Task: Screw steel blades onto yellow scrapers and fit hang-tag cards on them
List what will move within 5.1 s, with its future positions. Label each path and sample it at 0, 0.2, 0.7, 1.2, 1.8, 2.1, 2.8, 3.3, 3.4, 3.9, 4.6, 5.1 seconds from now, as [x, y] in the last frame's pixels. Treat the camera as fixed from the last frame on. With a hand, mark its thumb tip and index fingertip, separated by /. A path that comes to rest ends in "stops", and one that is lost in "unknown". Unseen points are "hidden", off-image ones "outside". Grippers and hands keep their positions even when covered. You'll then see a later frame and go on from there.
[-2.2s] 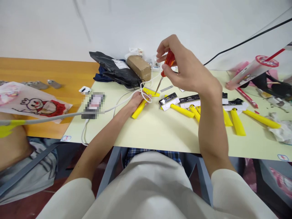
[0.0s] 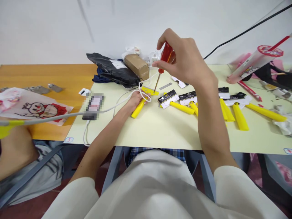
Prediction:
red-handled screwdriver: [162, 68] [162, 68] [160, 69] [160, 69] [163, 67] [162, 63] [159, 68] [155, 70] stops
left hand: [151, 93]/[147, 94] [151, 93]/[148, 94] [151, 94]/[147, 95] [152, 95]/[147, 94] [153, 95]/[148, 94] [153, 97]/[149, 95] [154, 100]/[152, 98] [154, 99]/[151, 97] [154, 99]/[150, 97] [153, 98]/[148, 94] [153, 97]/[147, 93] [153, 96]/[146, 93]
right hand: [159, 71]/[158, 54] [160, 72]/[156, 56] [155, 70]/[154, 56] [151, 75]/[157, 57] [154, 66]/[161, 57] [153, 61]/[162, 51] [149, 67]/[158, 56] [149, 71]/[148, 59] [149, 71]/[149, 60] [154, 67]/[151, 57] [152, 71]/[153, 62] [154, 71]/[150, 62]

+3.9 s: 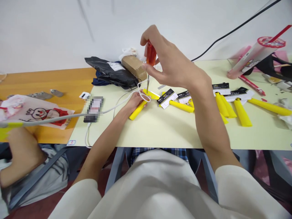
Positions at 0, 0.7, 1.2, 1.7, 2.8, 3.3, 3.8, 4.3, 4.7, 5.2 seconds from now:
red-handled screwdriver: [150, 68] [148, 70] [149, 69] [149, 71] [150, 70] [150, 71] [147, 70] [146, 71] [154, 59] [191, 105]
left hand: [151, 97]/[146, 94] [151, 97]/[145, 93] [151, 96]/[144, 93] [151, 96]/[144, 93] [151, 97]/[145, 93] [151, 95]/[145, 94] [151, 96]/[145, 93] [151, 97]/[144, 93] [151, 96]/[146, 92] [146, 91]/[145, 89]
right hand: [146, 67]/[142, 57] [145, 71]/[145, 62] [147, 71]/[142, 62] [142, 71]/[144, 64] [146, 72]/[146, 60] [146, 75]/[148, 59] [141, 77]/[143, 57] [135, 77]/[141, 57] [142, 62]/[154, 44] [192, 106]/[192, 103]

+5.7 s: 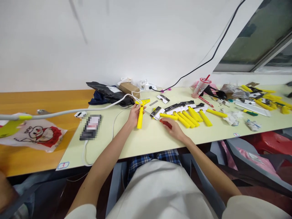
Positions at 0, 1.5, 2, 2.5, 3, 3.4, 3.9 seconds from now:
yellow scraper: [141, 113] [148, 84] [157, 93] [142, 85] [150, 95] [155, 90] [154, 85]
black and white hang-tag card: [163, 99] [156, 106] [154, 106] [144, 92] [154, 84] [162, 72] [160, 71]
left hand: [143, 104]/[140, 104] [144, 70]/[142, 73] [162, 80]/[154, 81] [143, 74]/[138, 69] [151, 84]/[150, 81] [158, 77]/[157, 79] [158, 79]/[155, 76]
right hand: [165, 125]/[161, 121] [161, 110]/[158, 106] [161, 107]/[160, 109] [149, 92]/[149, 95] [157, 87]/[159, 87] [163, 79]/[169, 79] [160, 78]/[167, 75]

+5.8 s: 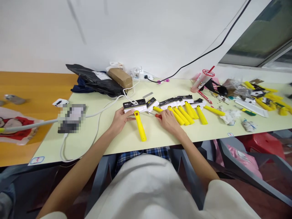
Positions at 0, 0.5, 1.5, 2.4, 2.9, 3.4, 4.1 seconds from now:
red-handled screwdriver: [155, 115] [157, 107] [218, 117] [219, 113] [140, 126] [124, 120] [101, 128]
yellow scraper: [139, 122] [143, 122] [154, 121] [154, 121] [154, 121] [154, 121] [156, 107]
black and white hang-tag card: [135, 106] [134, 110] [149, 109] [149, 109] [149, 109] [149, 109] [151, 94]
left hand: [135, 110]/[134, 108] [137, 113]/[128, 112] unknown
right hand: [159, 117]/[160, 116] [161, 114]/[163, 112] [205, 123]/[212, 124] [216, 117]/[214, 121] [146, 134]/[140, 129] [120, 132]/[122, 123] [154, 111]/[156, 107]

